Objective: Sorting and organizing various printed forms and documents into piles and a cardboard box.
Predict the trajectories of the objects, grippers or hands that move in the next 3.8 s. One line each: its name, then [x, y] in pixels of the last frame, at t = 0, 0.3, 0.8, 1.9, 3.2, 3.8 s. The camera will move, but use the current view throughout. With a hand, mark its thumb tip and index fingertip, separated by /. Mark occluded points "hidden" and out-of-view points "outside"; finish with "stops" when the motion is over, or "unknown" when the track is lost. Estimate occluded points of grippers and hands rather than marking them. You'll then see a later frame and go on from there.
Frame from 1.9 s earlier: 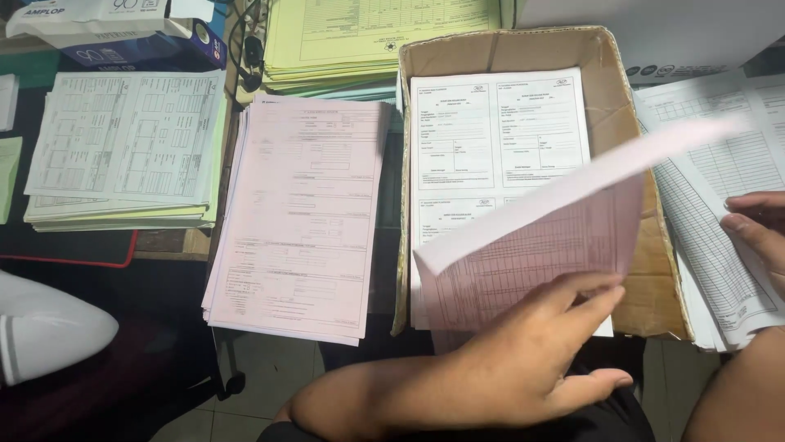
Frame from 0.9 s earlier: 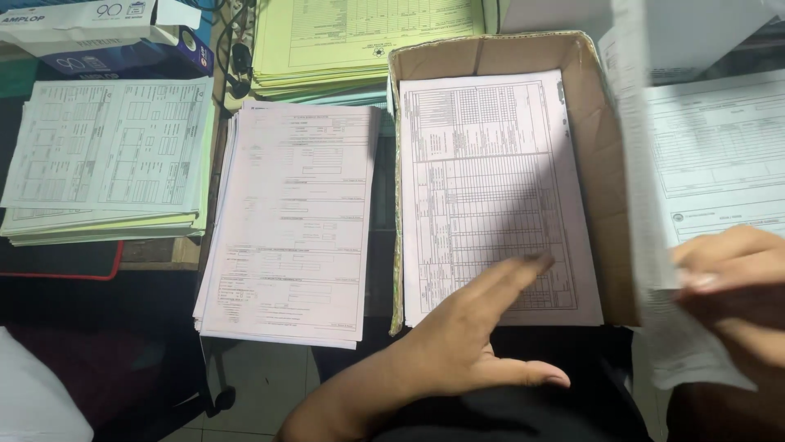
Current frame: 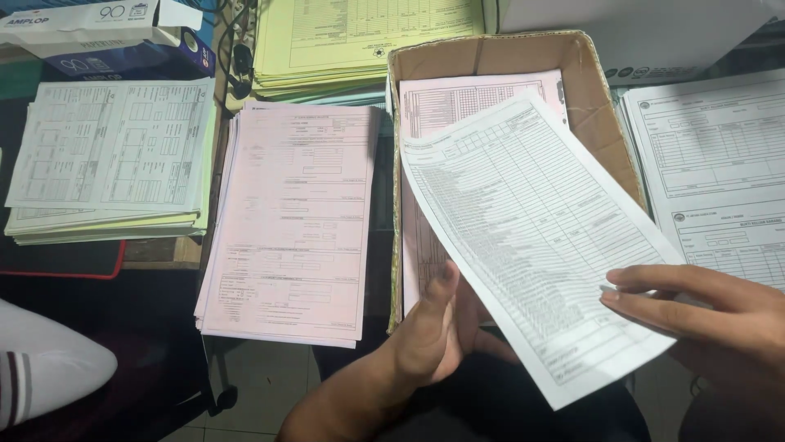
white checklist form: [546, 243] [498, 217] [491, 199] [503, 197] stops
pink form with sections: [292, 221] [292, 221] [292, 221] [317, 218] stops
white two-part receipt form: [724, 196] [724, 196] [724, 196] [749, 186] stops
left hand: [447, 264]/[518, 245] [467, 422]/[525, 394] [368, 437]/[409, 414] [380, 276]/[354, 240] [349, 269]/[345, 241] [350, 266]/[343, 243]
right hand: [669, 325]/[611, 303] [555, 322]/[529, 288] [515, 329]/[493, 269] [661, 232]/[684, 210] [690, 213]/[711, 201] [707, 205]/[741, 195]

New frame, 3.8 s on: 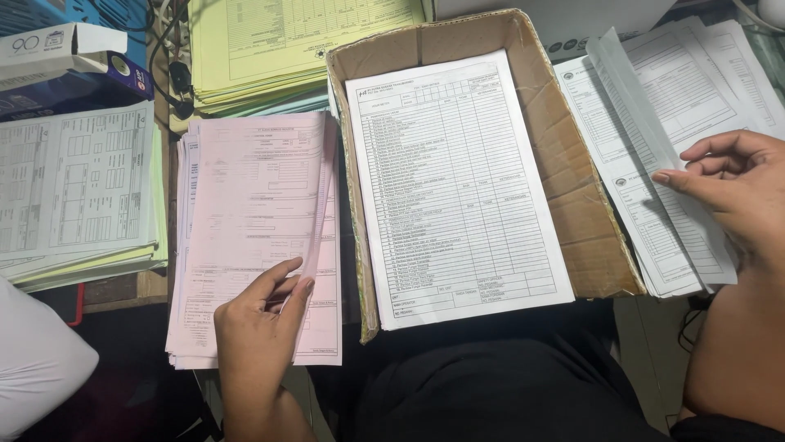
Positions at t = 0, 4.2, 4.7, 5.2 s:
pink form with sections: [260, 236] [429, 213] [480, 228] [474, 194]
white two-part receipt form: [693, 147] hidden hidden [649, 193]
left hand: [308, 283]/[298, 261] [448, 283]/[436, 249] [508, 379]/[551, 318] [496, 323]/[507, 275]

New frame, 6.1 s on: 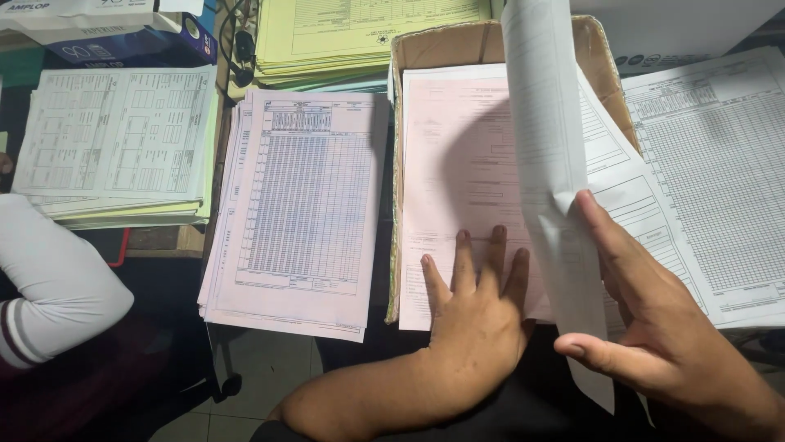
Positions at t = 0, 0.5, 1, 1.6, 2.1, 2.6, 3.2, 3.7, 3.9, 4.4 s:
pink form with sections: [478, 199] [431, 207] [431, 207] [431, 207] hidden hidden hidden hidden hidden hidden
white two-part receipt form: [577, 196] [546, 194] [509, 192] [495, 208] [493, 186] [500, 189] stops
white form with grid: [724, 190] [724, 190] [724, 190] [724, 190] [724, 190] [724, 190] [737, 177] [730, 179] [709, 179] [700, 182]
left hand: [538, 318]/[521, 248] [562, 395]/[566, 260] [497, 391]/[542, 361] [381, 429]/[429, 376] [374, 338]/[388, 322] [423, 313]/[400, 216] [360, 261]/[347, 230] [375, 270]/[346, 230] [379, 276]/[348, 235] [345, 261]/[329, 230]
right hand: [562, 347]/[585, 199] [532, 340]/[545, 193] [566, 387]/[527, 274] [518, 360]/[506, 327] [517, 325]/[508, 261] [761, 245]/[692, 166] [658, 219]/[682, 224] [688, 221]/[688, 224] [667, 232]/[675, 233] [673, 229]/[674, 232]

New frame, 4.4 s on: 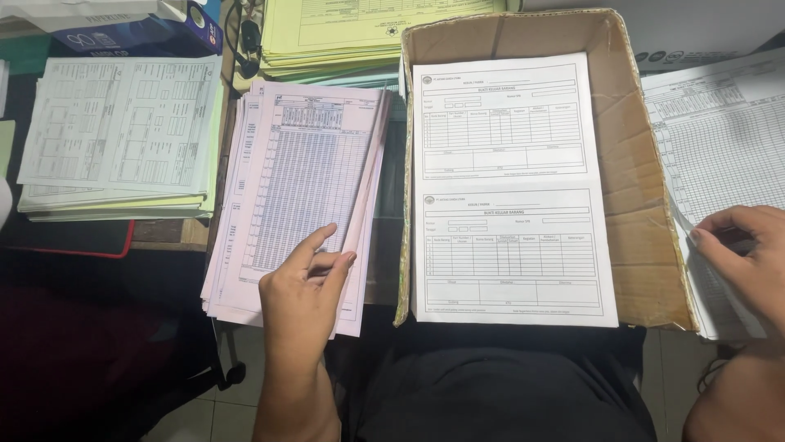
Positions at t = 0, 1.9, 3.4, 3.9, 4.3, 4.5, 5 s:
pink form with blue grid: [304, 203] [521, 203] [497, 60] hidden hidden hidden hidden
white form with grid: [730, 184] [705, 238] [511, 204] [513, 187] stops
left hand: [350, 257]/[334, 225] [542, 383]/[608, 293] outside/[445, 410] [366, 310]/[367, 249] [396, 291]/[358, 216] [377, 311]/[375, 213] [384, 255]/[360, 224]
right hand: [696, 232]/[697, 236] outside/[723, 302] [517, 365]/[473, 282] [576, 353]/[581, 285] [718, 220]/[722, 188] [736, 210]/[693, 192] [675, 213]/[702, 203]

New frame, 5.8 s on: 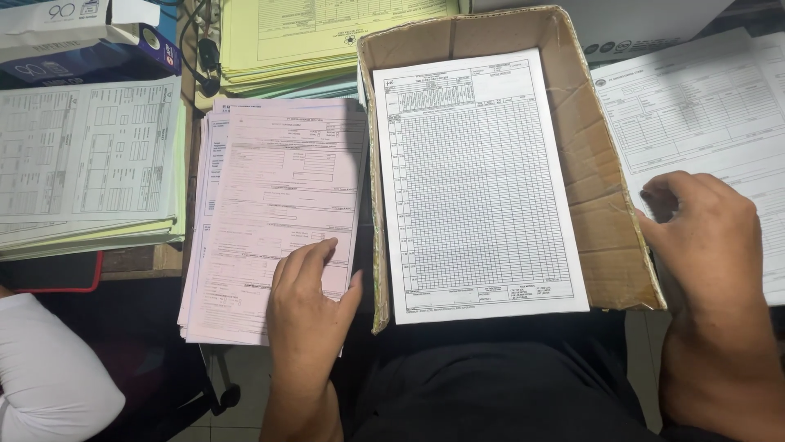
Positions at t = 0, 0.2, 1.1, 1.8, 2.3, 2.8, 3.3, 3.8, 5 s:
white two-part receipt form: [699, 157] [701, 158] [713, 159] [713, 158] [718, 159] [716, 164] [713, 181] [705, 181] [690, 176]
left hand: [355, 274]/[334, 243] [339, 272]/[331, 247] [328, 266]/[321, 241] [334, 261]/[327, 240] stops
right hand: [641, 209]/[652, 195] [662, 202]/[660, 186] [664, 190]/[705, 182] [676, 184]/[678, 190] [669, 195]/[693, 183] [664, 191]/[701, 179] [651, 206]/[648, 163] [573, 126]/[595, 89] [625, 89]/[634, 57]

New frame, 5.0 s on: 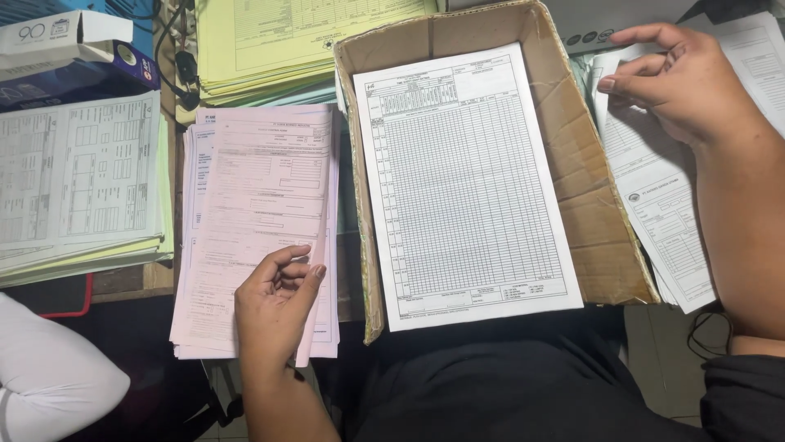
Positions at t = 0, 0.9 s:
right hand: [604, 81]/[612, 47] [594, 72]/[601, 60]

